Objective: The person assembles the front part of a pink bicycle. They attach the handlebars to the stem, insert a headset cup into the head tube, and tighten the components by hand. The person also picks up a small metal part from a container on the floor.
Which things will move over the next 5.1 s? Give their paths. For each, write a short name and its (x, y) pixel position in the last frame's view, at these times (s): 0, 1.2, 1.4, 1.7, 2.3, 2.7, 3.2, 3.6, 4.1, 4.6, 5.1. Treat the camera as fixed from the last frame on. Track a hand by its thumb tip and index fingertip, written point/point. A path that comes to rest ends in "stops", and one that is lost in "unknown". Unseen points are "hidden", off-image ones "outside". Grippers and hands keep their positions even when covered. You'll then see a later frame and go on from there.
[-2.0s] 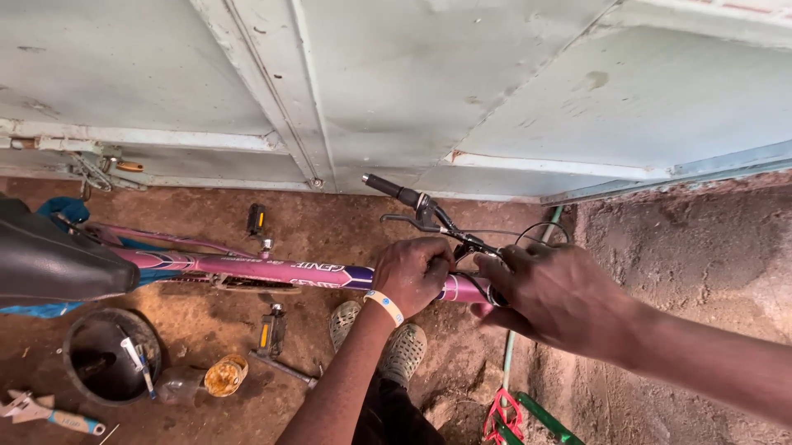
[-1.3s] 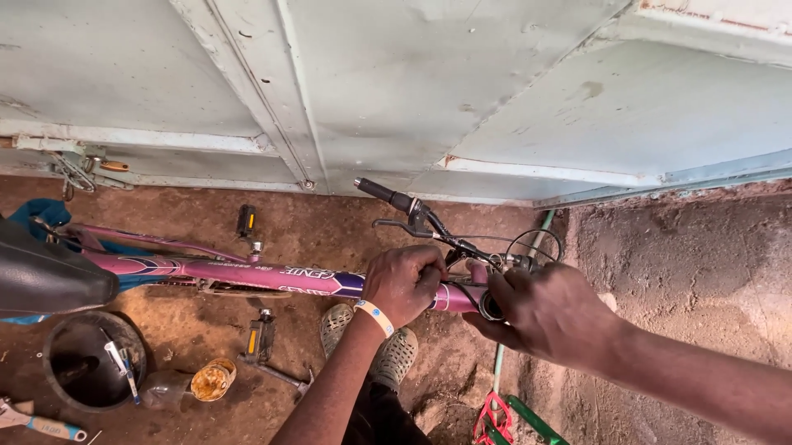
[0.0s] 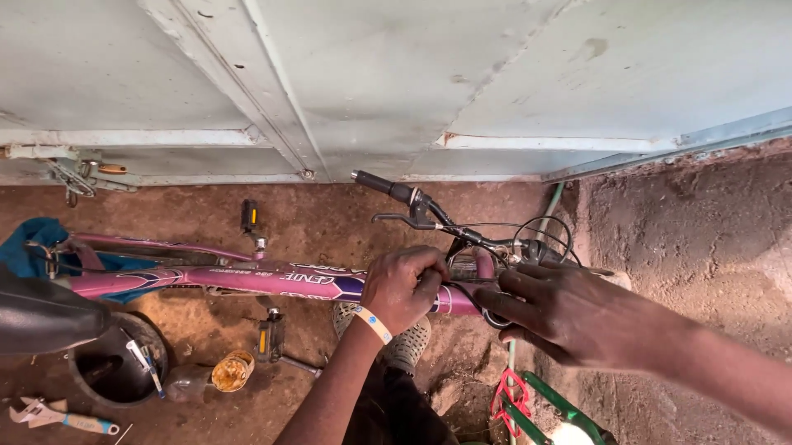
pink bicycle: (309, 283) (327, 267) (335, 260) (336, 262) (343, 275) (348, 279) (368, 278) (385, 286) (356, 294) (334, 302) (348, 304)
silver threaded headset cup: (495, 314) (510, 289) (512, 277) (519, 276) (517, 306) (517, 315) (523, 331) stops
left hand: (432, 273)/(444, 282) (435, 256)/(444, 266) (435, 253)/(447, 260) (434, 250)/(445, 259) (439, 271)/(449, 275) (435, 279)/(437, 291) (442, 272)/(441, 289) (478, 286)/(477, 300) (498, 310)/(504, 314) (467, 388)/(446, 338) (446, 365)/(474, 323)
right hand: (497, 332)/(469, 293) (471, 289)/(458, 253) (481, 249)/(503, 227) (478, 260)/(491, 251) (499, 268)/(501, 273) (484, 314)/(518, 264) (512, 329)/(517, 324) (507, 321)/(506, 317) (531, 297)/(514, 289) (542, 277)/(520, 272) (537, 300)/(527, 296)

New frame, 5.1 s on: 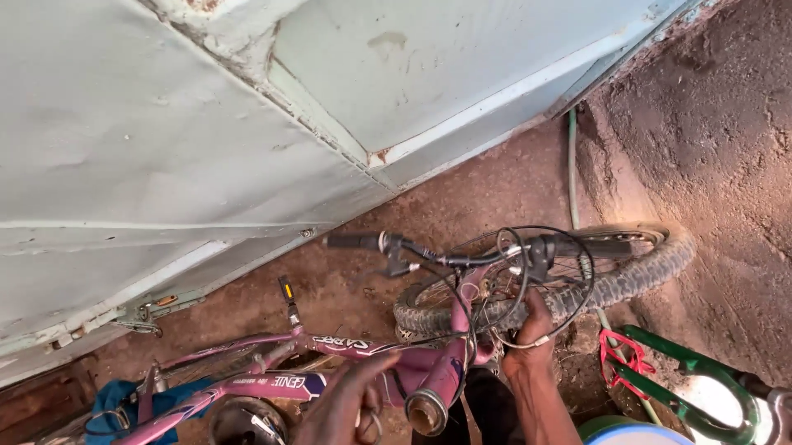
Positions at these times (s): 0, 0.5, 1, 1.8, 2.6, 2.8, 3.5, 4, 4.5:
pink bicycle: (287, 386) (289, 358) (288, 333) (277, 364) (283, 357) (271, 354) (272, 362) (267, 353) (275, 351)
silver threaded headset cup: (424, 413) (424, 413) (424, 413) (424, 413) (424, 413) (424, 413) (423, 354) (412, 331) (416, 332)
left hand: (387, 418)/(405, 363) (467, 372)/(405, 364) (445, 307)/(399, 308) (391, 366)/(368, 379) (427, 355)/(413, 318) (430, 324)/(405, 310) (402, 349)/(375, 315) (396, 334)/(364, 313) (395, 337)/(365, 314)
right hand: (519, 285)/(510, 283) (516, 291)/(512, 294) (519, 291)/(513, 290) (491, 280)/(481, 286) (492, 245)/(482, 245) (545, 262)/(540, 267) (379, 351)/(365, 342) (366, 347)/(361, 335) (375, 324)/(366, 320)

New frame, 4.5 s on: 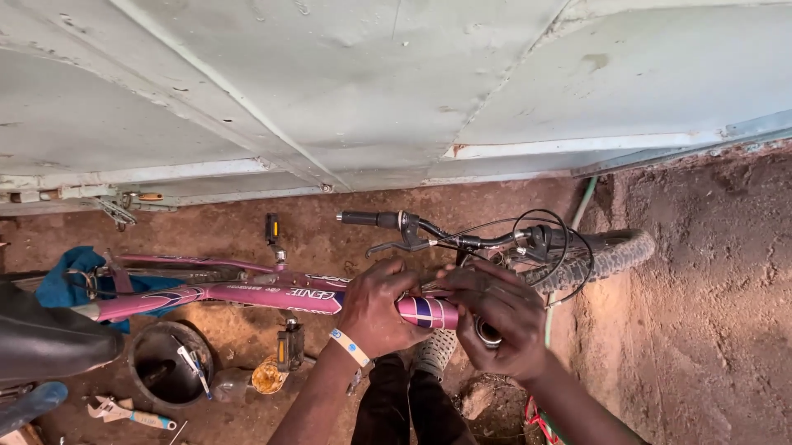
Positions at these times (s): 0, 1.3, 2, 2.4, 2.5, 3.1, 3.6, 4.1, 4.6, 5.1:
silver threaded headset cup: (489, 331) (494, 348) (504, 353) (504, 337) (504, 344) (497, 337) (499, 306) (495, 327) (498, 331) (492, 335)
left hand: (432, 326)/(413, 295) (431, 338)/(407, 313) (437, 340)/(416, 310) (433, 335)/(412, 302) (435, 333)/(413, 306) (440, 334)/(414, 306) (436, 311)/(417, 281) (432, 321)/(410, 298) (438, 328)/(419, 296) (430, 327)/(409, 303)
right hand: (462, 311)/(449, 304) (489, 304)/(494, 289) (467, 327)/(460, 329) (473, 310)/(481, 307) (461, 340)/(470, 328) (476, 303)/(475, 296) (455, 318)/(462, 310) (481, 289)/(474, 281) (456, 347)/(461, 327) (468, 296)/(463, 308)

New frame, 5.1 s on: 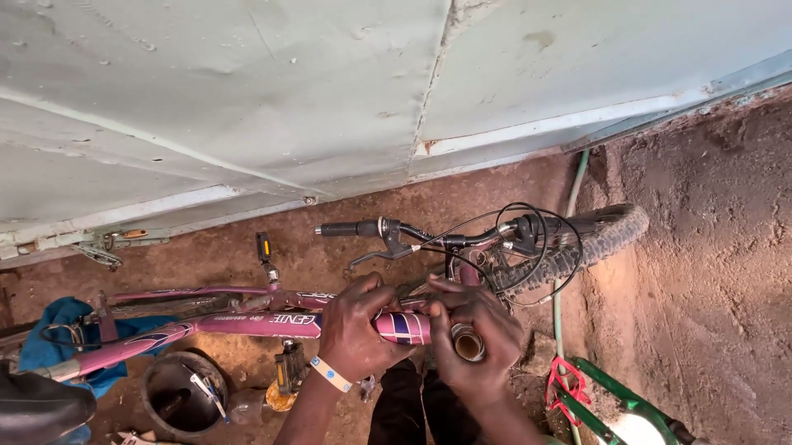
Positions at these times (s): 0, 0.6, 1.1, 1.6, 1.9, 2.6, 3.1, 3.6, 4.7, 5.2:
pink bicycle: (292, 325) (285, 321) (285, 330) (276, 315) (265, 298) (258, 350) (238, 344) (275, 328) (269, 305) (278, 272)
silver threaded headset cup: (468, 344) (468, 340) (467, 354) (435, 214) stops
left hand: (415, 336)/(389, 314) (420, 331)/(391, 312) (421, 342)/(395, 319) (477, 344)/(454, 305) (495, 285)/(466, 277) (526, 381)/(473, 386) (505, 401)/(458, 394) (502, 359)/(474, 329) (471, 274)/(454, 297) (467, 196)/(437, 203)
right hand: (439, 305)/(437, 318) (427, 361)/(436, 345) (445, 313)/(446, 325) (566, 296)/(559, 292) (581, 252)/(530, 252) (617, 301)/(578, 293) (612, 273)/(565, 259) (589, 266)/(547, 257) (589, 245)/(533, 224) (565, 194)/(524, 196)

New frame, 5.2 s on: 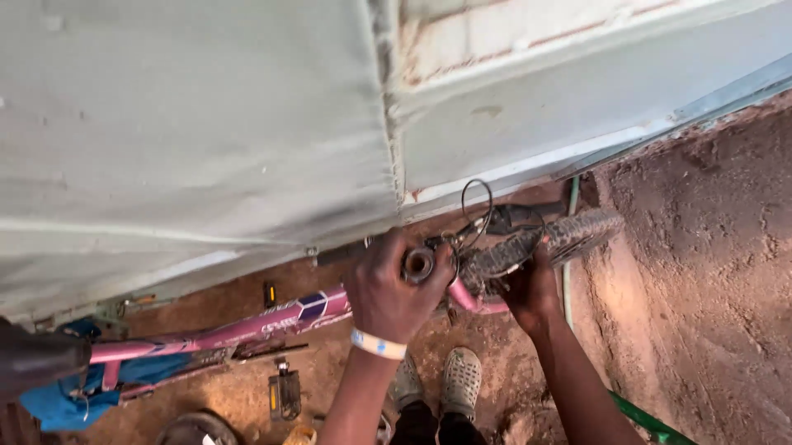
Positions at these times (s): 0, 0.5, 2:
pink bicycle: (285, 320) (301, 303) (301, 303)
left hand: (445, 246)/(418, 255) (358, 325)/(393, 330) outside
right hand: (547, 229)/(511, 231) (492, 331)/(485, 327) outside

